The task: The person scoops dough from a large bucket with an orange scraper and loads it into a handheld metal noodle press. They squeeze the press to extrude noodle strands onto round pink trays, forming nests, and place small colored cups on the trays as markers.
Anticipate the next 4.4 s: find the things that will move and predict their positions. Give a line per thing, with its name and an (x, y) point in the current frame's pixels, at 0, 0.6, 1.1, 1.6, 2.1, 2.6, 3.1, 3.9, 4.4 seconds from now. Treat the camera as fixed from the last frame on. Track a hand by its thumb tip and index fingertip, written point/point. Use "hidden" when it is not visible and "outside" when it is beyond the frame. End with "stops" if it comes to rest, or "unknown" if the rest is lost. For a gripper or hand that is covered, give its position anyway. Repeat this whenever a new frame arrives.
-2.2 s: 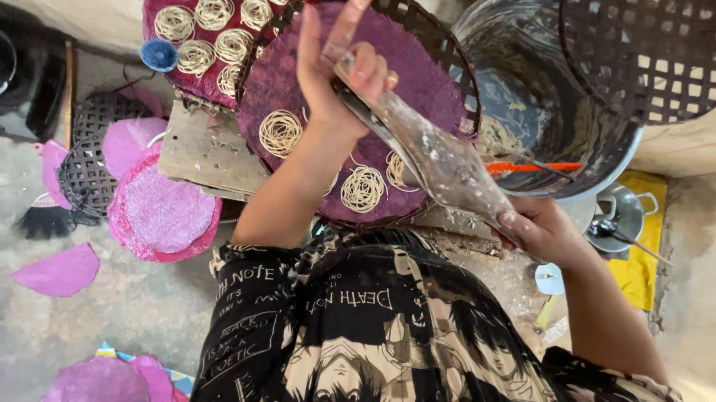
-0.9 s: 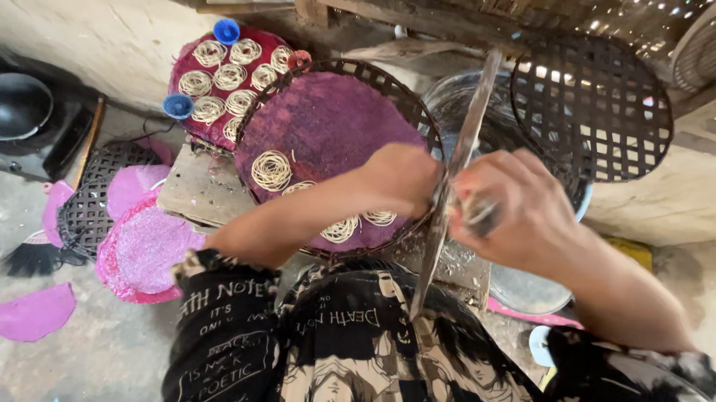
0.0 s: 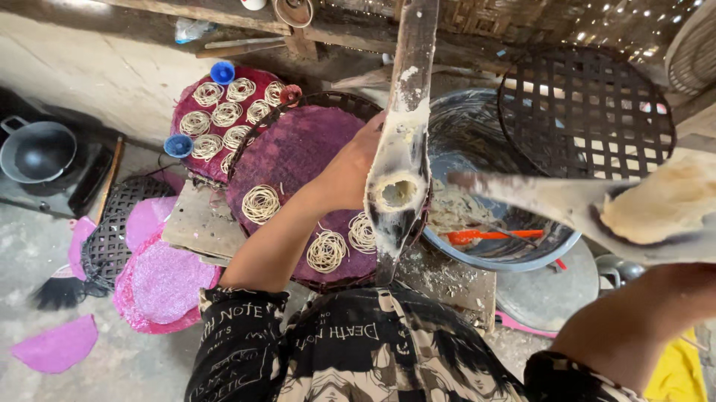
noodle press half with metal barrel: (397, 188) (362, 132) (358, 156) (363, 163) (359, 166) (363, 176) (363, 180) stops
wooden noodle press plunger half: (638, 212) (492, 143) (479, 121) (488, 135) (474, 123) (472, 145) (468, 149) (473, 153) (477, 155)
left hand: (410, 191)/(420, 146) (372, 123)/(391, 130) (367, 138)/(395, 148) (382, 150)/(405, 155) (376, 154)/(400, 156) (381, 163)/(406, 161) (383, 168)/(414, 165) (385, 171)/(413, 171) (389, 171)/(411, 168)
right hand: (683, 210)/(703, 194) (546, 184)/(576, 151) (414, 205)/(447, 156) (410, 206)/(439, 162) (425, 211)/(441, 162) (415, 214)/(439, 169) (418, 217)/(440, 178) (421, 212)/(436, 173) (418, 213)/(435, 169)

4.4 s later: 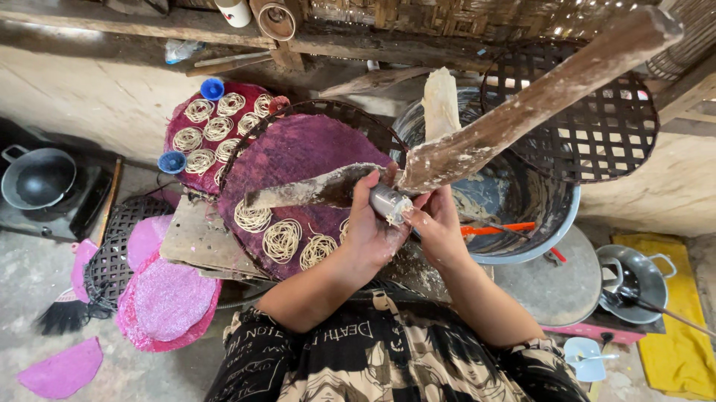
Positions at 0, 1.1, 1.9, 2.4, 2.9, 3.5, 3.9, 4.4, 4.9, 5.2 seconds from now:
noodle press half with metal barrel: (350, 184) (350, 187) (347, 188) (356, 188) (272, 177) (285, 250) (294, 288) (350, 263) (326, 288) (306, 285)
wooden noodle press plunger half: (459, 151) (459, 158) (455, 151) (468, 161) (399, 172) (406, 245) (398, 251) (416, 221) (396, 234) (383, 239)
orange scraper: (496, 229) (496, 229) (496, 229) (496, 229) (496, 229) (496, 229) (486, 222) (504, 206) (459, 199) (444, 203)
left hand: (373, 172)/(395, 168) (373, 178)/(396, 172) (369, 174)/(392, 171) (374, 173)/(397, 169) (314, 171)/(311, 150) (333, 270)/(328, 227) (331, 301)/(353, 271) (392, 260)/(382, 230) (368, 279)/(346, 249) (353, 278)/(329, 248)
right hand: (405, 211)/(419, 167) (405, 212)/(418, 173) (406, 224)/(415, 173) (414, 215)/(425, 171) (487, 322)/(480, 298) (470, 239)/(472, 240) (468, 235)/(468, 232) (479, 239)/(479, 240) (440, 231)/(439, 230) (426, 226)/(430, 225)

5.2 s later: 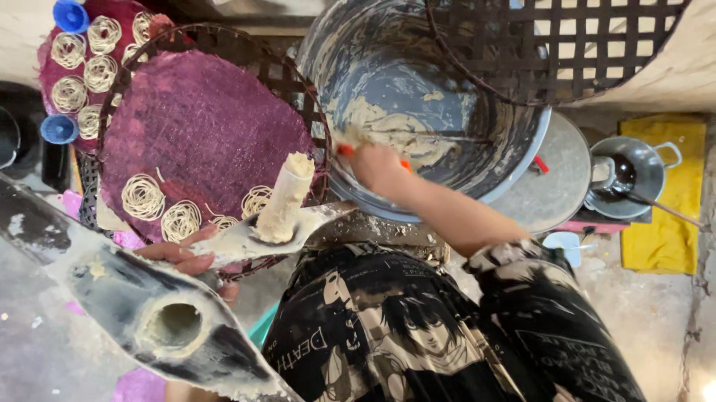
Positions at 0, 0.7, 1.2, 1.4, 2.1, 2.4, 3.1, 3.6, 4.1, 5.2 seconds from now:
noodle press half with metal barrel: (166, 318) (170, 307) (187, 303) (186, 303) (184, 305) (190, 300) (196, 296) (195, 296) (193, 294) (345, 134)
wooden noodle press plunger half: (274, 232) (272, 229) (278, 229) (276, 229) (270, 230) (274, 227) (269, 231) (267, 231) (264, 234) (371, 185)
orange scraper: (369, 156) (364, 111) (416, 138) (382, 147) (405, 178) (418, 187) stops
dough-coated metal spatula: (439, 136) (439, 136) (439, 136) (439, 136) (439, 136) (421, 136) (401, 151) (421, 155) (387, 164) (501, 90)
left hand: (236, 287)/(195, 265) (236, 275)/(189, 256) (256, 272)/(222, 260) (256, 275)/(224, 259) (251, 275)/(221, 260) (253, 271)/(224, 255) (254, 272)/(228, 245) (252, 273)/(226, 242) (249, 270)/(223, 232) (345, 148)/(333, 111)
right hand: (374, 166)/(379, 163) (366, 123)/(381, 120) (443, 142)/(445, 138) (421, 144)/(422, 141) (436, 183)/(446, 188) (435, 157)/(443, 143) (426, 153)/(422, 145) (470, 153)/(471, 148) (419, 162)/(423, 159) (629, 113)/(608, 77)

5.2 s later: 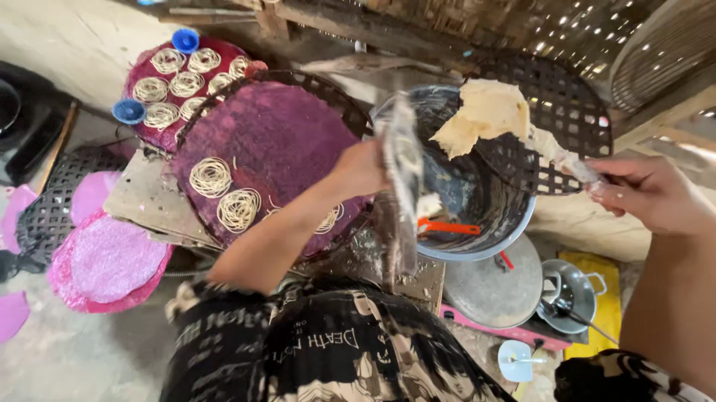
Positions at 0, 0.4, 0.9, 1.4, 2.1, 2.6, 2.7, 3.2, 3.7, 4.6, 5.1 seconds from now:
noodle press half with metal barrel: (403, 168) (420, 177) (420, 188) (377, 139) (419, 178) (402, 143) (425, 151) (420, 157) (407, 155) (281, 68) (230, 72)
wooden noodle press plunger half: (412, 212) (431, 220) (396, 214) (390, 203) (395, 202) (417, 195) (438, 203) (430, 205) (417, 194) (351, 163) (351, 183)
dough-coated metal spatula: (543, 143) (526, 190) (472, 204) (481, 177) (477, 181) (489, 162) (481, 169) (475, 179) (457, 188) (481, 184) hidden
left hand: (401, 177)/(397, 150) (420, 184)/(422, 155) (416, 189)/(416, 163) (391, 144)/(403, 131) (416, 184)/(421, 161) (411, 148)/(411, 126) (422, 159)/(419, 139) (424, 154)/(422, 134) (411, 153)/(408, 131) (319, 115)/(321, 87) (281, 121)/(286, 79)
right hand: (598, 197)/(583, 174) (577, 229)/(565, 198) (515, 227)/(492, 194) (518, 212)/(534, 193) (490, 197)/(509, 179) (540, 204)/(550, 195) (498, 213)/(511, 197) (496, 216)/(509, 213) (473, 217)/(487, 211) (495, 219)/(502, 212) (423, 206)/(366, 191)

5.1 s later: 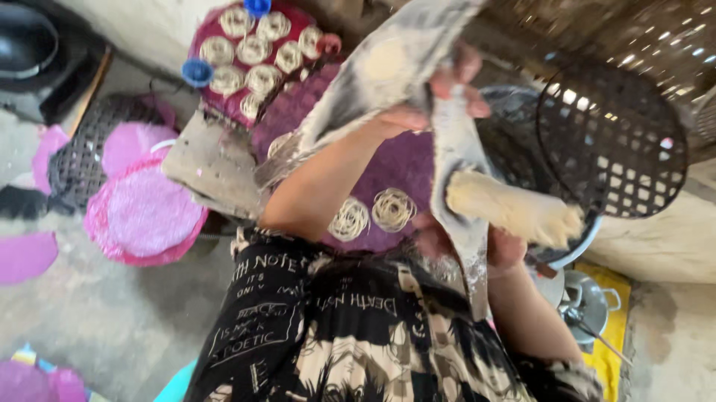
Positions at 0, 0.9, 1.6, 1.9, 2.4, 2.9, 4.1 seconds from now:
noodle press half with metal barrel: (380, 67) (370, 159) (368, 151) (370, 174) (386, 158) (377, 158) (375, 170)
wooden noodle press plunger half: (461, 192) (450, 128) (405, 131) (430, 146) (420, 144) (411, 145) (411, 174)
left hand: (417, 124)/(443, 84) (372, 186)/(380, 154) (381, 177)/(380, 138) (291, 90)/(335, 8) (281, 29)/(323, 29) (268, 20)/(304, 33) (281, 57)/(311, 82)
right hand: (521, 223)/(451, 195) (424, 219)/(472, 146) (436, 216)/(422, 157) (494, 214)/(425, 199) (467, 184)/(431, 178) (474, 205)/(449, 210) (461, 232)/(444, 229)

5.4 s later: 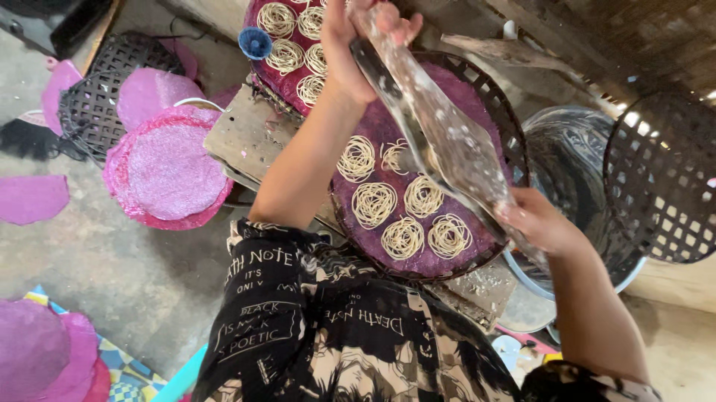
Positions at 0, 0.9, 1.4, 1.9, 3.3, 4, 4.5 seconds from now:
noodle press half with metal barrel: (423, 151) (409, 143) (430, 162) (397, 101) (403, 111) (485, 87) (562, 234)
wooden noodle press plunger half: (459, 151) (439, 134) (464, 159) (418, 89) (422, 107) (520, 85) outside
left hand: outside/(373, 11) outside/(356, 11) (364, 7)/(403, 24) outside outside (484, 99)/(478, 66) (499, 231)/(508, 218)
right hand: (504, 208)/(491, 210) (480, 206)/(474, 198) (509, 234)/(489, 228) (460, 140)/(448, 164) (462, 160)/(460, 156) (534, 149)/(516, 152) (655, 316)/(699, 287)

